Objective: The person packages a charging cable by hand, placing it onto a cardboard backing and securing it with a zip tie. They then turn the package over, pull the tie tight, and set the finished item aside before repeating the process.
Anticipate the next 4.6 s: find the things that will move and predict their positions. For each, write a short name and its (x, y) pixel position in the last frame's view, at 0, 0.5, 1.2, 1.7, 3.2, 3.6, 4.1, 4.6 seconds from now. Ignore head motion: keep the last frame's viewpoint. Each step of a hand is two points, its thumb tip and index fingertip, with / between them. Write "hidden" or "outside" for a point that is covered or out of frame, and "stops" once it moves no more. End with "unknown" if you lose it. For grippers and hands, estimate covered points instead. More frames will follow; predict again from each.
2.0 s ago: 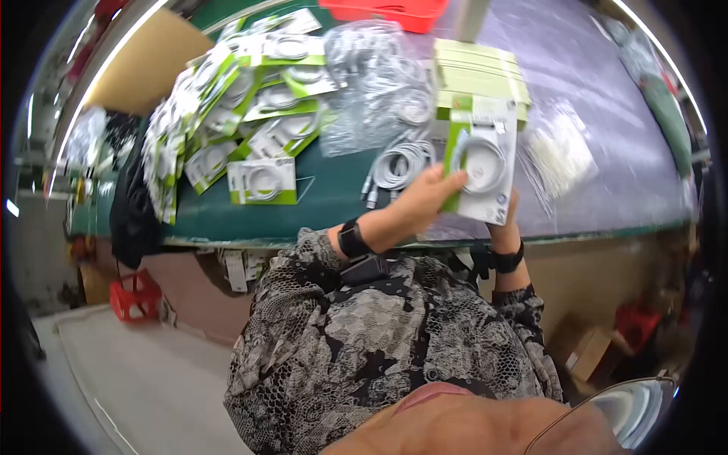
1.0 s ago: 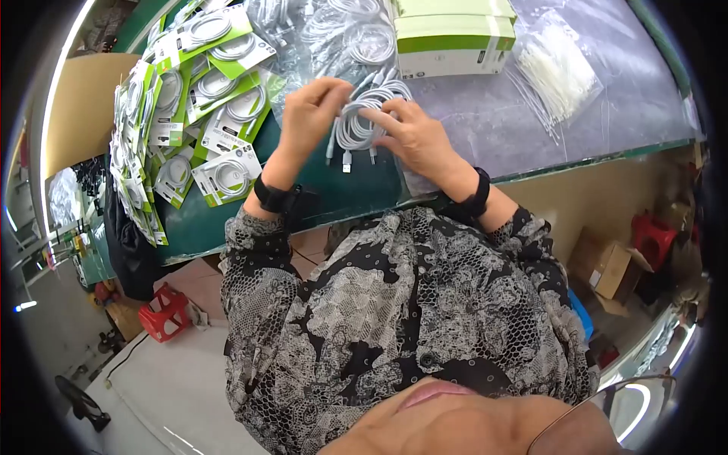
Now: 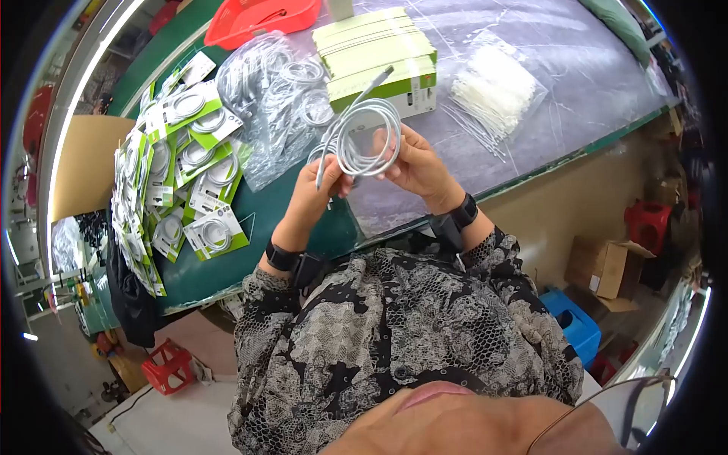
coiled white charging cable: (367, 136) (374, 149) (366, 125) (366, 124) (375, 146) (380, 144) (392, 141) (396, 146)
left hand: (336, 160)/(349, 168) (341, 145)/(365, 150) (355, 144)/(371, 138) (370, 155)/(384, 146) (378, 175)/(388, 168) (371, 165)/(383, 159) (367, 165)/(393, 154) (362, 160)/(377, 161)
right hand: (401, 138)/(383, 138) (408, 157)/(392, 157) (404, 156)/(400, 146) (420, 137)/(410, 128) (421, 148)/(404, 161) (401, 160)/(387, 162) (430, 144)/(413, 133) (430, 150)/(409, 136)

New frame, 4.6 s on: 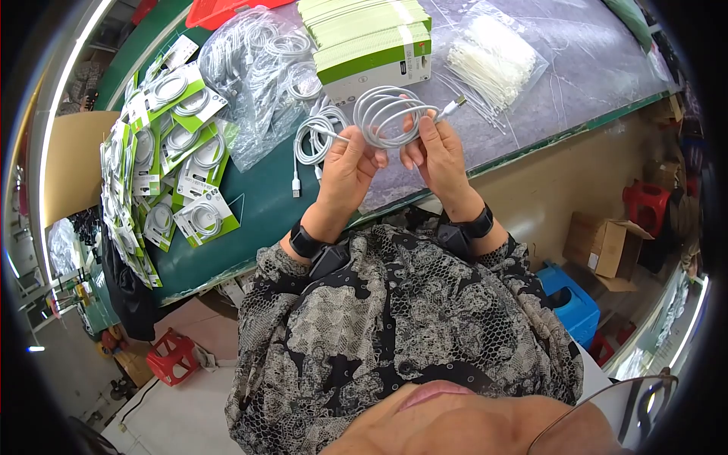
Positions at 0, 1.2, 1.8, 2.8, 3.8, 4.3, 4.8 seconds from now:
coiled white charging cable: (389, 116) (388, 132) (387, 139) (380, 136) (381, 110) (398, 79) (392, 75)
green-white cardboard backing card: (375, 68) (375, 68) (375, 68) (375, 68) (375, 68) (373, 71) (387, 78)
left hand: (353, 131)/(369, 132) (369, 137)/(371, 121) (376, 127)/(383, 129) (349, 114)/(371, 117) (356, 90)/(370, 103) (335, 84)/(318, 84) (345, 92)/(346, 87)
right hand: (427, 119)/(403, 105) (417, 128)/(401, 120) (401, 139)/(392, 132) (412, 137)/(392, 131) (408, 115)/(394, 114) (415, 96)/(404, 93) (411, 94)/(399, 90)

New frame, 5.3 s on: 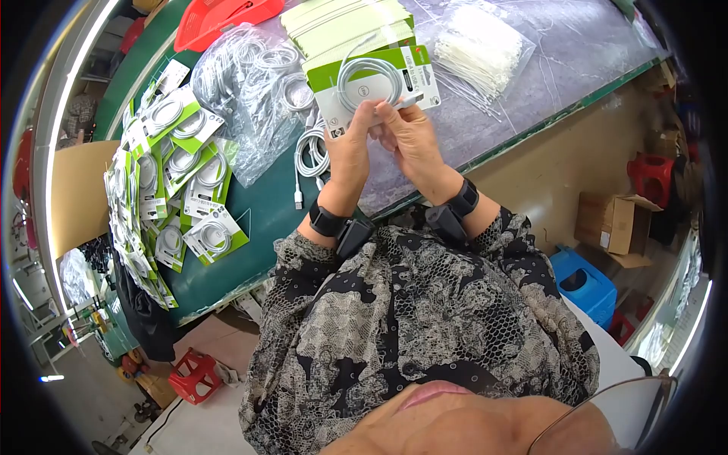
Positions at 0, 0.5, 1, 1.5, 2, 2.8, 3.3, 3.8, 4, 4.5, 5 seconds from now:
coiled white charging cable: (369, 85) (360, 95) (374, 113) (357, 116) (356, 103) (365, 106) (366, 111) (368, 104) (360, 87) (372, 71) (384, 76)
green-white cardboard backing card: (373, 91) (370, 102) (383, 115) (367, 112) (359, 109) (368, 109) (374, 115) (378, 108) (381, 91) (400, 77) (407, 80)
white zip tie: hidden hidden hidden hidden hidden hidden hidden (451, 83) (457, 92) (415, 120) (406, 116)
left hand: (370, 111)/(370, 98) (362, 114)/(360, 106) (373, 127)/(369, 112) (356, 121)/(353, 105) (350, 114)/(353, 105) (362, 122)/(357, 106) (366, 124)/(359, 112) (363, 117)/(357, 106) (351, 103)/(348, 92) (358, 85)/(366, 76) (368, 89)/(378, 87)
right hand: (386, 105)/(377, 103) (412, 112)/(444, 59) (384, 145)/(355, 89) (367, 133)/(348, 94) (386, 125)/(384, 106) (389, 131)/(383, 120) (431, 107)/(433, 96) (470, 91)/(474, 90) (467, 104)/(471, 103) (430, 127)/(434, 124) (419, 124)/(425, 120)

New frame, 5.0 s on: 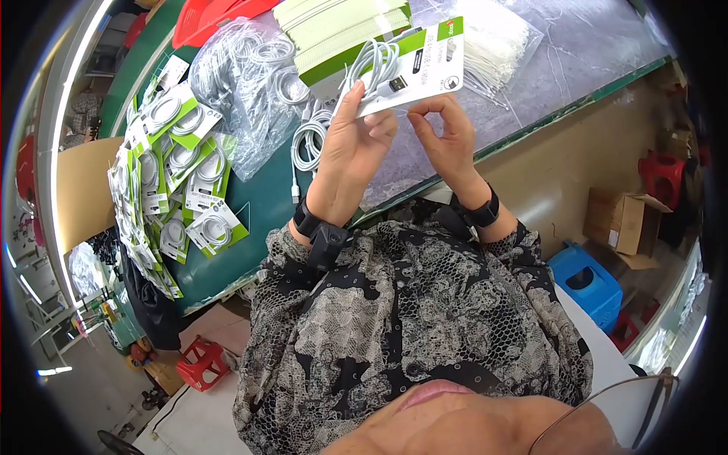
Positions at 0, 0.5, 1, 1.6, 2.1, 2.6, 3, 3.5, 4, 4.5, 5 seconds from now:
coiled white charging cable: (373, 68) (373, 68) (382, 78) (373, 83) (406, 93) (410, 96) (412, 94) (442, 120) (438, 106) (433, 91) (503, 148)
green-white cardboard backing card: (398, 72) (399, 71) (412, 83) (394, 88) (408, 96) (412, 96) (411, 93) (431, 112) (446, 126) (412, 82) (455, 129)
white zip tie: (399, 109) (401, 109) (396, 120) (389, 133) (408, 142) (415, 140) (417, 131) (419, 86) (411, 68) (401, 48) hidden
left hand: (356, 83)/(368, 80) (355, 85)/(371, 78) (369, 95)/(387, 89) (371, 103)/(381, 90) (392, 119)/(398, 103) (403, 122)/(401, 104) (405, 123)/(398, 101) (408, 137)/(404, 117) (415, 141)/(413, 120) (400, 100)/(387, 76) (416, 144)/(424, 128)
right hand: (413, 117)/(419, 114) (414, 120)/(419, 115) (409, 119)/(407, 105) (430, 146)/(428, 130) (431, 131)/(424, 113) (432, 136)/(423, 120) (432, 139)/(427, 131) (426, 136)/(425, 130) (421, 136)/(421, 121) (413, 106)/(412, 87) (401, 178)/(387, 161)

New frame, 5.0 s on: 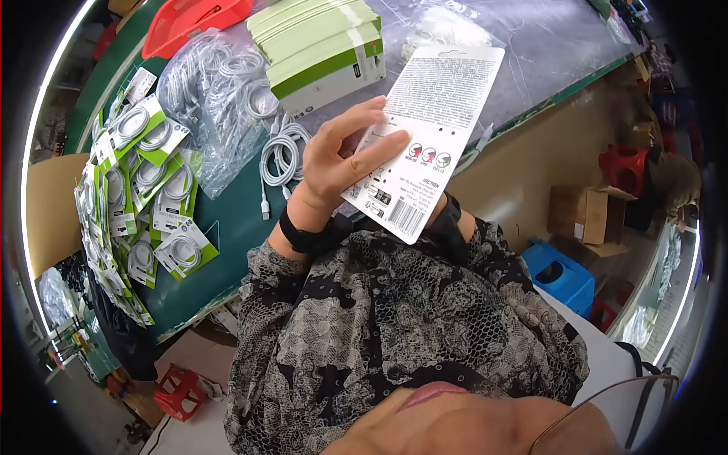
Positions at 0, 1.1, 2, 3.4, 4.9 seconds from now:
coiled white charging cable: (474, 152) hidden (383, 99) (371, 93) (396, 114)
green-white cardboard backing card: (428, 136) (443, 147) (376, 89) (368, 83) (385, 112)
white zip tie: hidden hidden (404, 123) (380, 120) (400, 145)
left hand: (393, 152)/(404, 136) (409, 158)/(425, 137) (372, 118)/(364, 100) (366, 114)/(365, 99) (385, 140)/(376, 117)
right hand: (374, 187)/(360, 172) (372, 195)/(359, 182) (412, 121)/(416, 109) (461, 110)/(462, 106) (428, 145)/(414, 133)

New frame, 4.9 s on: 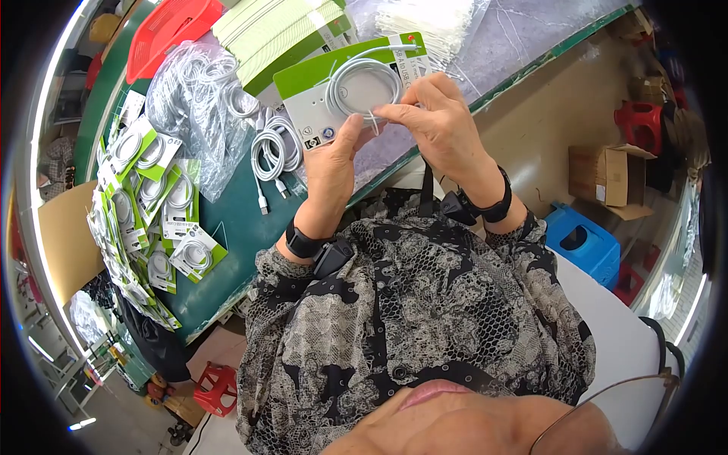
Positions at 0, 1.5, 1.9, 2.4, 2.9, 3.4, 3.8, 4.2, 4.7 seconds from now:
coiled white charging cable: (365, 90) (363, 99) (344, 93) (347, 103) (340, 101) (344, 103) (336, 99) (346, 106) (351, 110)
green-white cardboard backing card: (354, 90) (359, 100) (342, 93) (345, 106) (336, 104) (341, 106) (335, 105) (346, 112) (349, 112)
white zip tie: (373, 122) (364, 128) (349, 120) (355, 129) (349, 127) (350, 129) (345, 128) (350, 135) (352, 140)
left hand: (358, 119)/(348, 96) (350, 122)/(344, 102) (340, 119)/(329, 100) (346, 135)/(337, 111) (338, 134)/(330, 111) (340, 136)/(334, 110) (337, 135)/(328, 109) (339, 140)/(326, 111) (329, 139)/(330, 116)
right hand: (405, 117)/(385, 106) (372, 119)/(372, 106) (377, 136)/(373, 120) (386, 128)/(373, 118) (375, 125)/(368, 116) (382, 132)/(371, 129) (395, 138)/(383, 134) (364, 141)/(354, 115) (364, 132)/(358, 114)

